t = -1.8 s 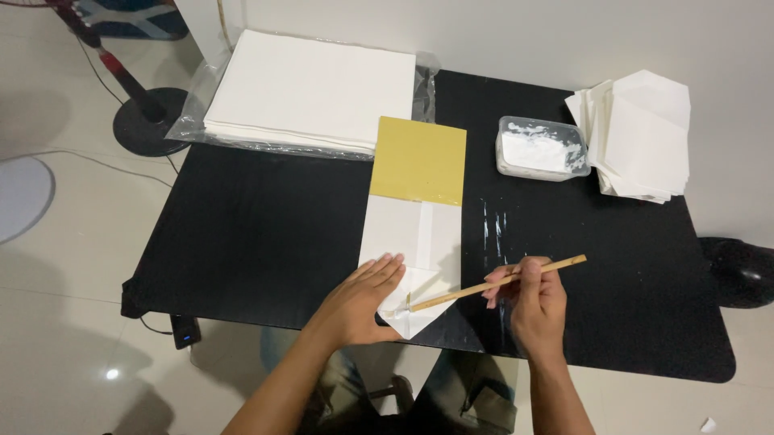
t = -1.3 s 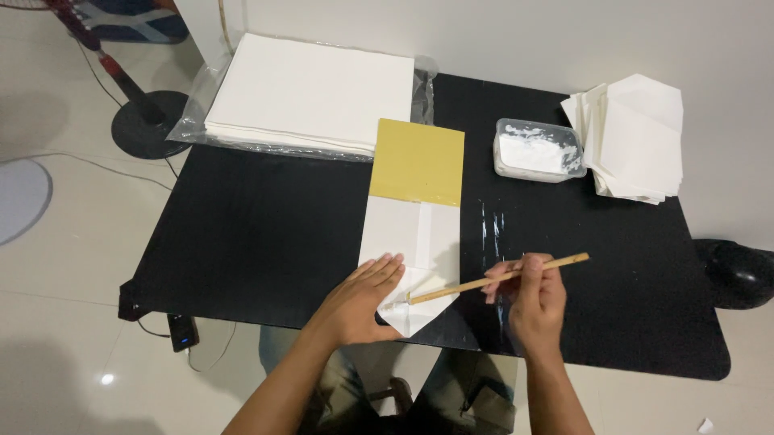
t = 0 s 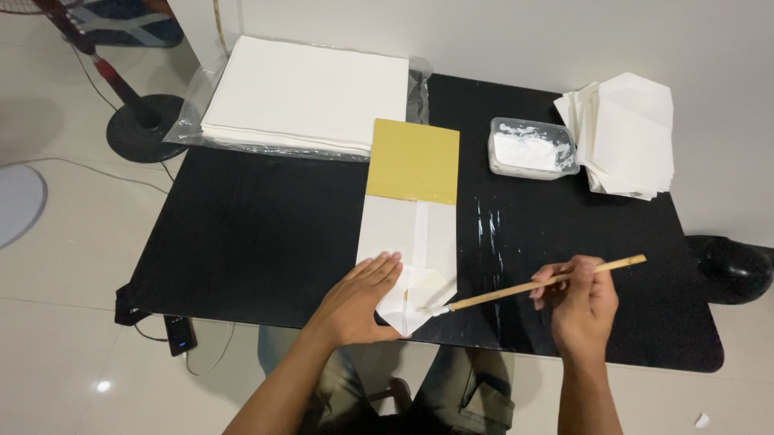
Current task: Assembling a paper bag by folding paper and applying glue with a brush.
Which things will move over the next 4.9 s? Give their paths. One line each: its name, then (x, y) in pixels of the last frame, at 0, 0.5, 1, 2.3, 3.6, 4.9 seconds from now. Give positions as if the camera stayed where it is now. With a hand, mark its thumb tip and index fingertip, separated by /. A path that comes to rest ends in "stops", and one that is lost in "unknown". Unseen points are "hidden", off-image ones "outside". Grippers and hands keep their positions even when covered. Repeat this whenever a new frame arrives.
wooden glue brush: (539, 284) (509, 291) (527, 296) (518, 294) (511, 298) (518, 298)
right hand: (588, 262)/(565, 271) (545, 276)/(538, 279) (555, 278)/(548, 285) (544, 274)/(541, 279) (540, 275)/(534, 281) (552, 275)/(543, 281)

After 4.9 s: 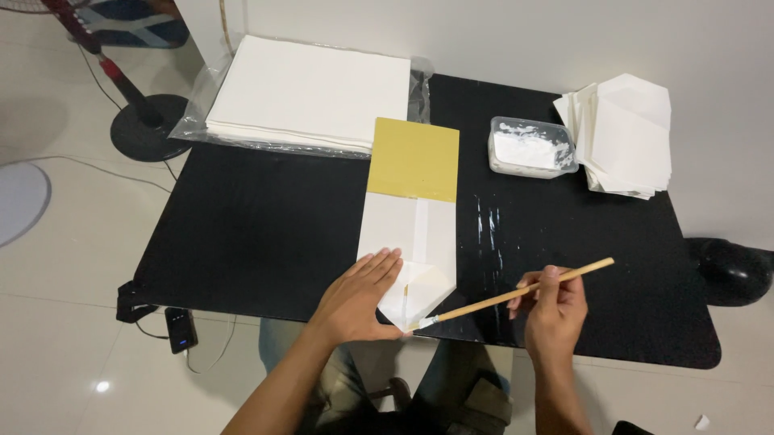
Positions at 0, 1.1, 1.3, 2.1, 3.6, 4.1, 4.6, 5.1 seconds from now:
wooden glue brush: (516, 292) (507, 292) (529, 295) (535, 296) (574, 174) (555, 180) stops
left hand: (407, 335)/(403, 261) (409, 337)/(402, 259) (409, 336)/(403, 260) (409, 335)/(403, 259) (399, 322)/(403, 264) stops
right hand: (550, 269)/(542, 275) (531, 277)/(525, 281) (553, 279)/(548, 285) (561, 279)/(555, 284) (588, 185)/(581, 171) (556, 198)/(584, 180) (420, 320)/(441, 269) (418, 314)/(422, 290)

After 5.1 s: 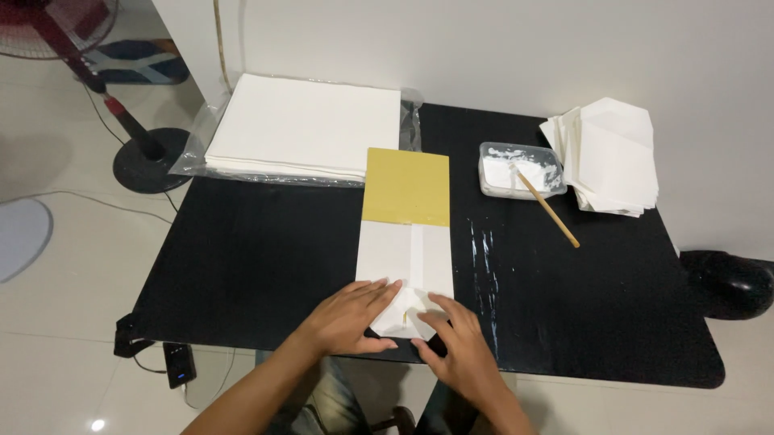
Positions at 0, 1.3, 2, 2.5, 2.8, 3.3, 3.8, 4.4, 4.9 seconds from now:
folded white paper bag: (405, 278) (404, 276) (404, 276) (403, 279) (396, 304) (388, 321) stops
yellow cardboard template: (406, 188) (406, 188) (406, 188) (406, 188) (403, 213) (394, 226) stops
left hand: (393, 348)/(401, 285) (402, 338)/(399, 274) (401, 310)/(397, 257) (393, 323)/(389, 320) (384, 356)/(390, 347) (367, 382)/(384, 361) (373, 403)/(371, 375) (345, 392)/(369, 366) (354, 372)/(328, 349)
right hand: (415, 342)/(418, 318) (406, 334)/(419, 294) (406, 314)/(420, 286) (415, 327)/(414, 321) (408, 361)/(405, 351) (397, 397)/(395, 370) (424, 276)/(428, 250) (416, 199)/(434, 194) (420, 198)/(437, 184)

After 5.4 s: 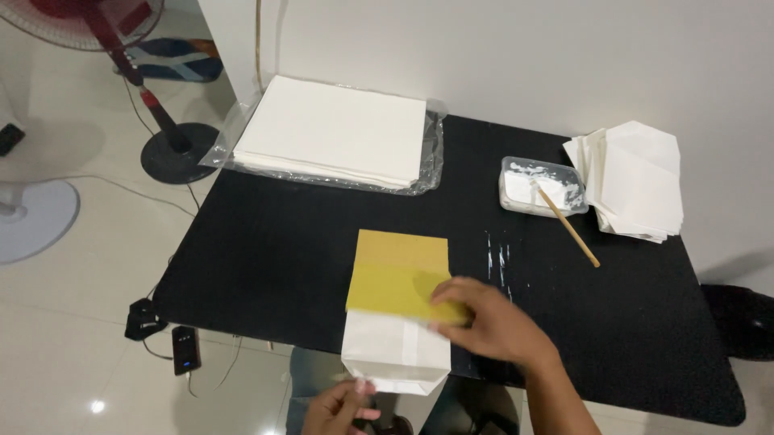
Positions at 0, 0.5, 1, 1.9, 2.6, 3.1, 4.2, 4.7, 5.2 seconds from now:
folded white paper bag: (397, 350) (401, 363) (375, 366) (344, 352) (294, 352) (260, 373) (698, 294) (660, 173) (666, 173)
yellow cardboard template: (400, 280) (403, 292) (401, 297) (394, 292) (408, 247) (404, 262) (416, 258) (389, 265) (372, 269)
left hand: (361, 381)/(375, 386) (392, 368)/(397, 373) (371, 369)/(373, 379) (338, 356)/(342, 363) (236, 408)/(237, 402) (249, 384)/(245, 384) (430, 320)/(430, 305) unknown
right hand: (432, 329)/(430, 308) (393, 261)/(410, 227) (412, 225)/(434, 244) (432, 223)/(461, 251) (440, 180)/(469, 205) (406, 246)/(408, 234) (712, 325)/(714, 319) (673, 200)/(696, 199) (653, 193)/(700, 203)

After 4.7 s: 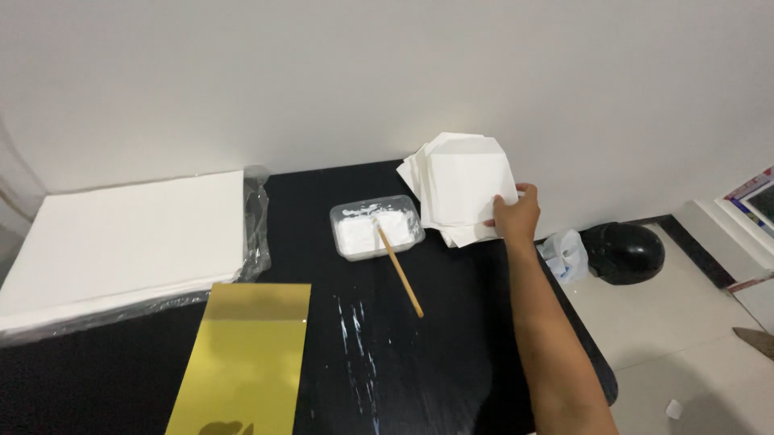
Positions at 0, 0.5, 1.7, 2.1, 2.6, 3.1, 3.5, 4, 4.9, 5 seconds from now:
yellow cardboard template: (250, 368) (254, 364) (265, 406) outside (269, 402) (261, 377) stops
white paper sheet: hidden hidden hidden hidden hidden hidden (135, 243) (134, 242) (125, 244) (137, 265)
right hand: (499, 198)/(517, 190) (479, 199)/(522, 192) outside/(314, 433) outside/(307, 378) (260, 410)/(297, 348) outside/(294, 419) outside/(301, 425) outside/(302, 431) outside outside

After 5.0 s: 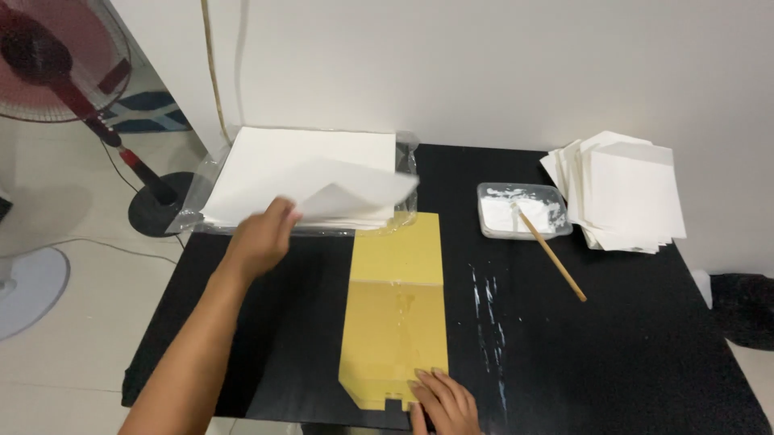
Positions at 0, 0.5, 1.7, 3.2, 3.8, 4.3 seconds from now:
yellow cardboard template: (394, 312) (410, 299) (390, 316) (375, 319) (371, 318) (376, 323)
white paper sheet: (317, 193) (345, 330) (321, 419) (364, 406) (356, 404) (322, 388)
left hand: (297, 219)/(291, 216) (316, 401)/(312, 406) (322, 397)/(295, 347) (308, 363)/(298, 324) (303, 352)/(289, 315) (318, 367)/(289, 318)
right hand: (415, 401)/(410, 386) (420, 406)/(418, 398) (427, 367)/(435, 362) (394, 394)/(398, 394) (393, 397)/(383, 389) (403, 392)/(391, 381)

